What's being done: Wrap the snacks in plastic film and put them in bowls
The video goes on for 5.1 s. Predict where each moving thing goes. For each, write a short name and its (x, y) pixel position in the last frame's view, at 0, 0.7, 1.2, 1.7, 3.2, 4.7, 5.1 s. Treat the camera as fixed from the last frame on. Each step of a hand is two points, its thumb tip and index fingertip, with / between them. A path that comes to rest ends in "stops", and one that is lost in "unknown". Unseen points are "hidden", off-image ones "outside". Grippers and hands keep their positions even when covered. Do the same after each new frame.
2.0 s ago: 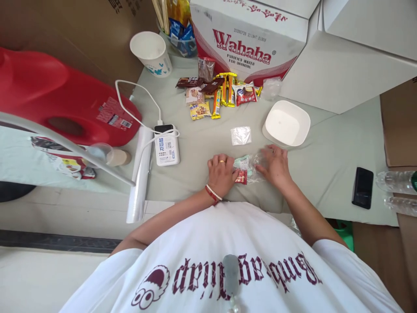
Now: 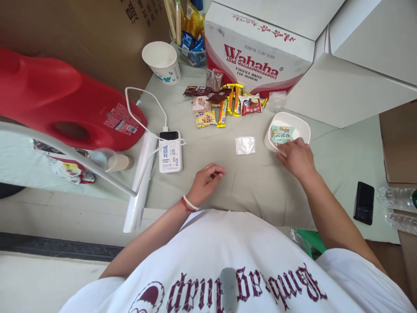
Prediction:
green and red snack packet: (282, 135) (298, 136) stops
clear plastic film sheet: (283, 135) (298, 136) stops
clear plastic film sheet: (245, 145) (238, 174) (215, 182) (215, 183) (220, 185) (209, 186) (209, 187)
white paper cup: (162, 63) (162, 63) (157, 55) (248, 73) (311, 92) hidden hidden
clear plastic bowl: (192, 54) (192, 54) (192, 54) (192, 54) (192, 54) (191, 46) (176, 70)
green-edged wafer packet: hidden (166, 8) (166, 8) (166, 8) (166, 8) (166, 8) (149, 40)
green-edged wafer packet: hidden (175, 14) (175, 14) (175, 14) (175, 14) (175, 14) (161, 45)
left hand: (222, 174)/(224, 175) (225, 172)/(230, 171) (203, 184)/(207, 185) (202, 184)/(207, 183) (207, 183)/(210, 183) (196, 189)/(202, 186) (196, 189)/(202, 186)
right hand: (280, 150)/(278, 146) (260, 138)/(255, 139) (173, 73)/(162, 72) (261, 90)/(262, 93) (314, 114)/(318, 112) (178, 61)/(174, 53) (187, 79)/(184, 83)

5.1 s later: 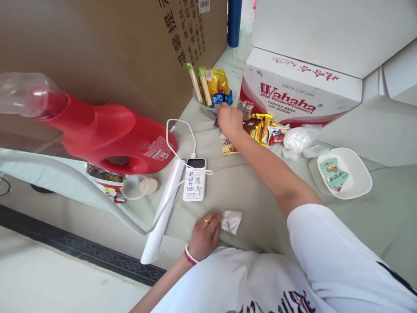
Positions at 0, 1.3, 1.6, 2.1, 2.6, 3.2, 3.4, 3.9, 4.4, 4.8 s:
clear plastic film sheet: (231, 222) (251, 210) (269, 218) (269, 219) (269, 209) (263, 220) (262, 217) (264, 218) (254, 218) (258, 199)
clear plastic bowl: (212, 103) outside (410, 199) (410, 199) (410, 199) outside (350, 226) (323, 205) stops
green-edged wafer packet: (195, 83) (290, 135) stops
green-edged wafer packet: (205, 86) (281, 131) stops
left hand: (217, 222)/(223, 219) (234, 209)/(240, 210) (251, 211)/(258, 213) (253, 212)/(254, 212) (256, 205)/(252, 201) (250, 205)/(247, 201) (249, 201)/(247, 199) (260, 212)/(244, 188) (250, 209)/(243, 191) (261, 205)/(256, 207)
right hand: (220, 110)/(216, 113) outside (397, 205)/(415, 193) (285, 213)/(282, 214) (325, 201)/(329, 194) (411, 239)/(407, 232) (351, 255)/(346, 245) (282, 234)/(279, 223) (262, 213)/(260, 209) (264, 211)/(263, 212)

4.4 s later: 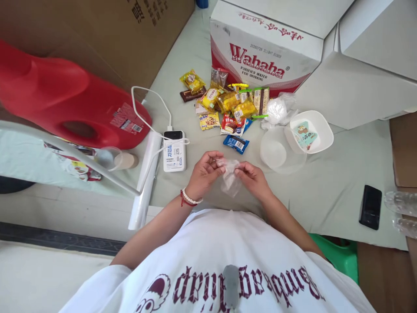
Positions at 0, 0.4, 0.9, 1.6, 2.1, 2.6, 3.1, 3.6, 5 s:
clear plastic film sheet: (230, 177) (235, 162) (238, 170) (253, 177) (247, 173) (246, 183) (246, 185) (247, 186) (237, 183)
yellow snack packet: (244, 110) (244, 110) (244, 110) (244, 110) (244, 110) (244, 110) (244, 110) (247, 114) (239, 186)
left hand: (226, 167)/(220, 155) (235, 163)/(233, 168) (224, 160)/(221, 166) (250, 166)/(245, 171) (211, 160)/(212, 161) (218, 179)/(213, 178) (216, 184)/(222, 180) (227, 189)/(226, 170) (210, 171)/(208, 177)
right hand: (237, 171)/(237, 171) (240, 172)/(240, 174) (257, 161)/(255, 166) (269, 173)/(264, 175) (283, 161)/(283, 167) (286, 165)/(285, 168) (278, 147)/(281, 142) (237, 126)/(235, 111) (259, 187)/(259, 192)

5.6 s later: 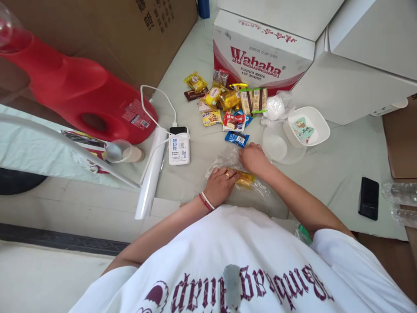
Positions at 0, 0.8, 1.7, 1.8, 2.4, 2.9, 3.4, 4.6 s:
clear plastic film sheet: (240, 174) (240, 179) (242, 178) (242, 179) (259, 169) (330, 128) (308, 121) (334, 118)
clear plastic bowl: (283, 143) (283, 143) (283, 143) (283, 143) (283, 143) (283, 143) (283, 143) (295, 137)
yellow snack packet: (245, 180) (236, 177) (242, 178) (241, 178) (258, 170) (330, 128) (308, 120) (334, 117)
left hand: (235, 179)/(241, 175) (223, 178)/(218, 177) (244, 180)/(240, 172) (248, 183)/(245, 170) (250, 169)/(249, 169) (246, 170)/(248, 166) (216, 178)/(215, 174) (218, 170)/(220, 169)
right hand: (242, 156)/(241, 156) (241, 189)/(232, 190) (248, 179)/(244, 174) (246, 178)/(244, 170) (270, 173)/(271, 168) (327, 137)/(331, 131) (315, 128)/(316, 126) (283, 154)/(286, 151)

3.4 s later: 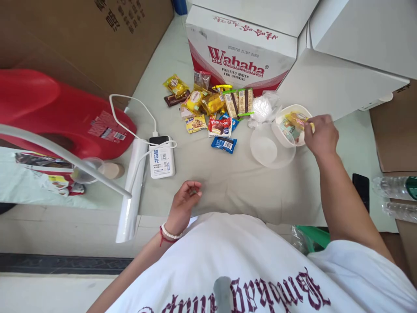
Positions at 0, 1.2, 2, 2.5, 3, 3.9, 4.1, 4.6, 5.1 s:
clear plastic film sheet: (296, 122) (322, 120) stops
clear plastic bowl: (272, 146) (284, 144) (175, 196) (170, 193) (163, 188) stops
yellow snack packet: (296, 121) (322, 118) stops
clear plastic film sheet: hidden (255, 124) (255, 124) (255, 124) (254, 124) (252, 165) (252, 162) (244, 150) (246, 154)
left hand: (203, 190)/(202, 185) (205, 182)/(208, 179) (161, 133)/(172, 142) (228, 206)/(237, 199) (244, 209)/(243, 217) (241, 162)/(235, 163) (240, 169)/(235, 171) (229, 144)/(219, 159) (244, 156)/(238, 160)
right hand: (304, 129)/(305, 126) (274, 158)/(276, 155) (199, 212)/(200, 214) unknown

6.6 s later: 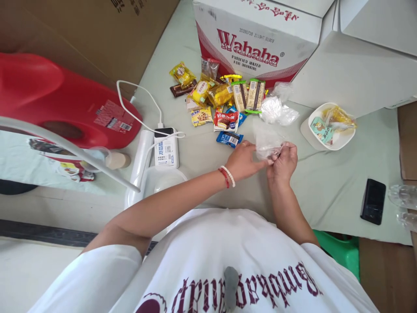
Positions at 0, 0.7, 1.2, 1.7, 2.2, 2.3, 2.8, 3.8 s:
clear plastic film sheet: (268, 142) (277, 145) (260, 154) (261, 159) (247, 168) (252, 168) (246, 175) (243, 174)
red and white snack packet: (226, 121) (226, 121) (226, 121) (226, 121) (226, 121) (226, 121) (241, 112) (245, 166)
left hand: (271, 159)/(262, 153) (272, 150)/(264, 160) (233, 135)/(232, 145) (239, 148)/(231, 154) (217, 160)/(217, 148) (222, 165)/(232, 158) (228, 180)/(237, 158) (222, 189)/(225, 189)
right hand: (288, 139)/(286, 147) (300, 134)/(295, 140) (293, 140)/(292, 148) (283, 153)/(287, 157) (279, 157)/(283, 160) (280, 150)/(282, 148) (240, 120)/(240, 115) (258, 185)/(255, 180)

